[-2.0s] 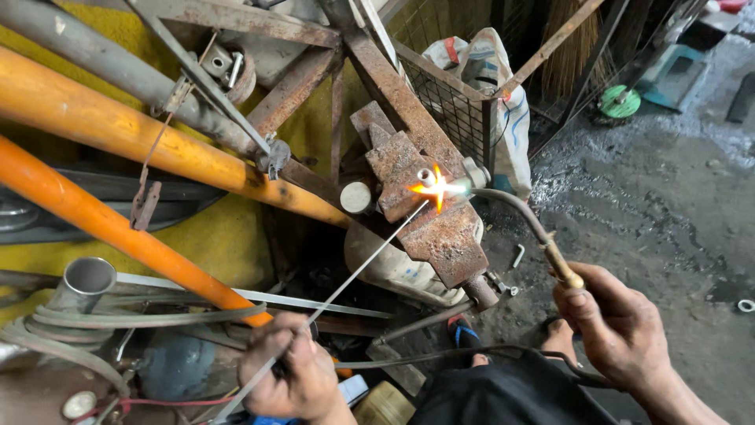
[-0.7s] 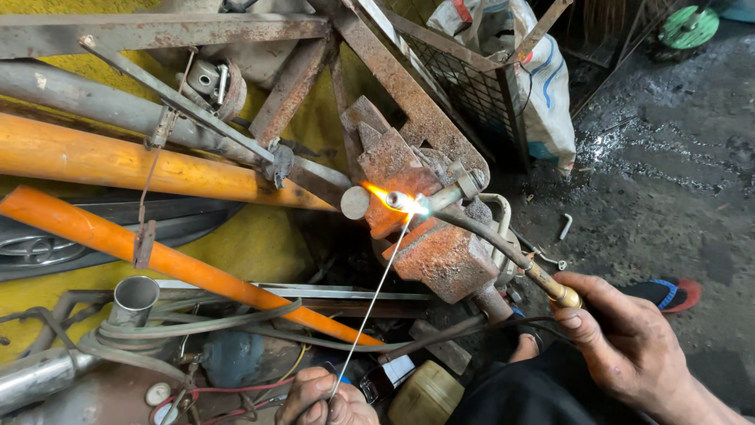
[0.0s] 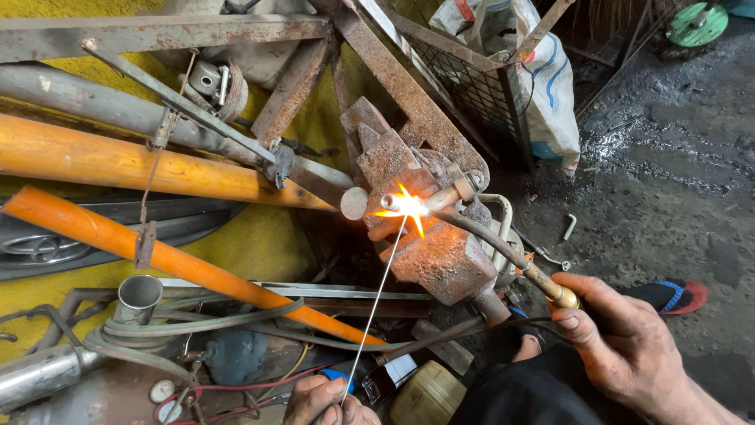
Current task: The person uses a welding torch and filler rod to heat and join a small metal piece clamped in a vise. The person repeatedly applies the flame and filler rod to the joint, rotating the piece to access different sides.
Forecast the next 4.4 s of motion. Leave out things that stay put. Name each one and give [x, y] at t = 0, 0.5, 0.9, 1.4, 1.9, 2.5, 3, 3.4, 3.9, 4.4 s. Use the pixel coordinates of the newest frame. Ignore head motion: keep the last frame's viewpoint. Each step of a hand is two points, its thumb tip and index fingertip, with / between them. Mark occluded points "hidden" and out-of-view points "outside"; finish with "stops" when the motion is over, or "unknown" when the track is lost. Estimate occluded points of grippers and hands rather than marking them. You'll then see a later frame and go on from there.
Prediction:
gas welding torch: [523, 264] [520, 263] [518, 261] [515, 261] [514, 261] [512, 262] [510, 263] [513, 268] [599, 216] [675, 187]
thin metal filler rod: [372, 316] [372, 317] [374, 318] [378, 316] [378, 317] [379, 317] [373, 319] [373, 319] [272, 324] [298, 297]
left hand: [345, 400]/[333, 397] [349, 396]/[334, 399] [353, 390]/[345, 384] [361, 387]/[345, 389] [358, 393]/[345, 390] [363, 383]/[349, 377] [362, 382]/[349, 378] [362, 384]/[349, 380] [266, 340]/[264, 339] [318, 271]/[319, 271]
right hand: [558, 314]/[552, 279] [557, 312]/[550, 279] [556, 311]/[549, 278] [555, 312]/[546, 278] [553, 311]/[545, 277] [550, 309]/[542, 276] [549, 311]/[541, 276] [550, 315]/[542, 282] [623, 276]/[612, 245] [691, 254]/[676, 234]

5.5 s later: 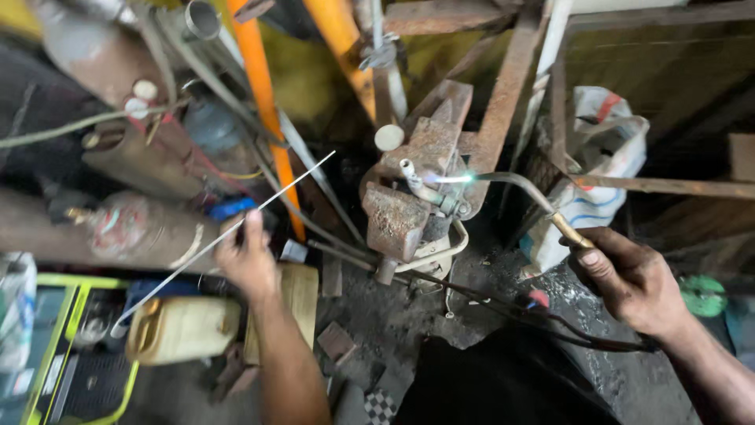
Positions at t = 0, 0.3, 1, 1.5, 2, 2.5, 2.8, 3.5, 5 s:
gas welding torch: [554, 216] [508, 177] [452, 197] [446, 203] [447, 211] [446, 211] [446, 212] stops
thin metal filler rod: [226, 234] [319, 351] [485, 300] [488, 307] [489, 300] [479, 300] stops
left hand: [254, 208]/[252, 211] [323, 346]/[305, 353] [496, 310]/[496, 308] [497, 314]/[500, 312] [499, 308]/[501, 308] [483, 304]/[484, 301] [488, 307]/[492, 298] [493, 307]/[495, 292] [485, 303]/[488, 292]
right hand: [585, 258]/[573, 246] [546, 204]/[526, 208] [492, 204]/[481, 215] [489, 208]/[476, 214] [491, 213]/[478, 222] [490, 211]/[474, 219] [490, 212]/[476, 222] [489, 215]/[475, 224] [487, 217]/[476, 228]

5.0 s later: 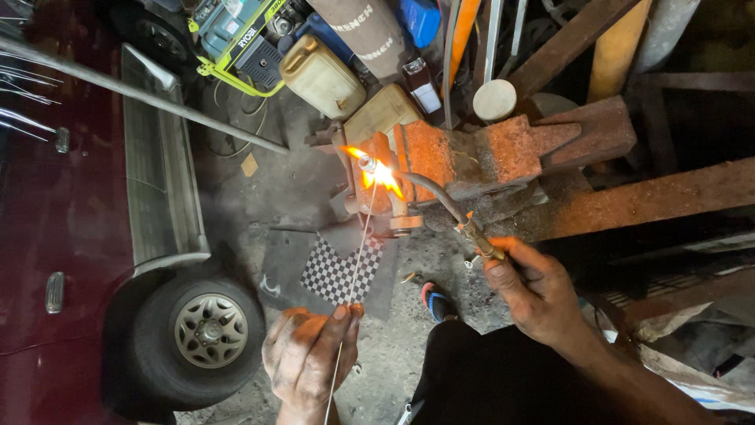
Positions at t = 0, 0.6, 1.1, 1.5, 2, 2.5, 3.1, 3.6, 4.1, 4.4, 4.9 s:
gas welding torch: [465, 223] [463, 219] [608, 176] [607, 205] [604, 209] [573, 197] [589, 176] [526, 160] [527, 168] [526, 168] [515, 171]
thin metal filler rod: [350, 302] [244, 281] [358, 98] [387, 77] [389, 84] [386, 87] [278, 116] [269, 291] [277, 295] [273, 303] [270, 304]
left hand: [357, 307]/[343, 308] [251, 267]/[253, 275] [378, 100]/[377, 100] [417, 83]/[412, 86] [420, 87]/[414, 91] [425, 86]/[426, 93] [281, 97]/[295, 101] [325, 227]/[314, 235] [326, 232]/[316, 240] [324, 235]/[311, 245] [337, 228]/[322, 234]
right hand: [489, 266]/[477, 260] [490, 262]/[478, 251] [589, 231]/[574, 229] [584, 254]/[580, 240] [580, 258]/[574, 245] [562, 249]/[554, 238] [586, 233]/[572, 221] [536, 210]/[526, 200] [538, 219]/[527, 207] [538, 217]/[526, 205] [530, 220]/[517, 211]

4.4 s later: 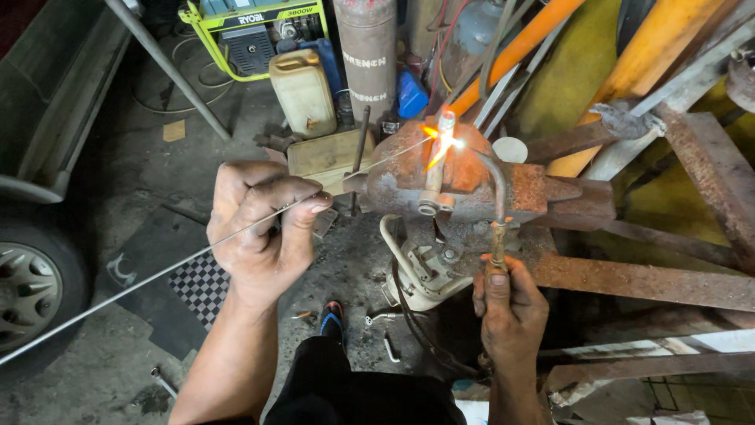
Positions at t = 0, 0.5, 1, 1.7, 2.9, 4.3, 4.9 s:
gas welding torch: [498, 226] [487, 225] [480, 226] [481, 227] [473, 230] [474, 235] [475, 239]
thin metal filler rod: [230, 237] [233, 233] [239, 248] [238, 255] [244, 247] [236, 214] [233, 197]
left hand: [328, 189]/[311, 190] [349, 185]/[337, 181] [368, 194]/[357, 184] [371, 197]/[356, 183] [370, 192]/[359, 181] [360, 171]/[347, 169] [328, 159]/[318, 160]
right hand: [496, 271]/[485, 260] [488, 272]/[475, 263] [480, 274]/[471, 260] [480, 272]/[467, 262] [474, 274]/[462, 264] [477, 280]/[465, 268] [475, 283]/[465, 271]

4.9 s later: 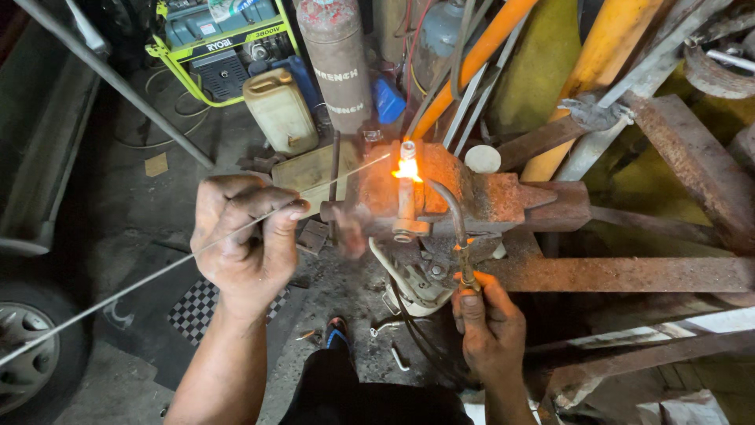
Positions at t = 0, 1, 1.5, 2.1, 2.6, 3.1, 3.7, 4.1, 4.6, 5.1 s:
gas welding torch: [462, 247] [580, 335] [536, 342] [473, 334] [473, 331] [467, 332] [465, 330] [465, 331] [464, 332] [474, 327]
thin metal filler rod: [206, 249] [424, 99] [362, 70] [248, 201] [256, 215] [268, 224] [281, 234] [286, 233] [277, 224] [276, 225]
left hand: [300, 196]/[289, 199] [455, 129]/[448, 125] [400, 82]/[401, 90] [301, 203]/[293, 191] [316, 214]/[309, 196] [319, 222]/[313, 205] [325, 236]/[315, 217] [318, 234]/[311, 217] [306, 225]/[296, 208] [299, 225]/[291, 210]
right hand: [467, 292]/[457, 279] [536, 371]/[528, 368] [497, 386]/[502, 370] [447, 384]/[458, 367] [450, 381]/[460, 361] [444, 379]/[457, 360] [443, 378]/[454, 361] [444, 379]/[453, 359] [442, 382]/[455, 361] [450, 372]/[459, 354]

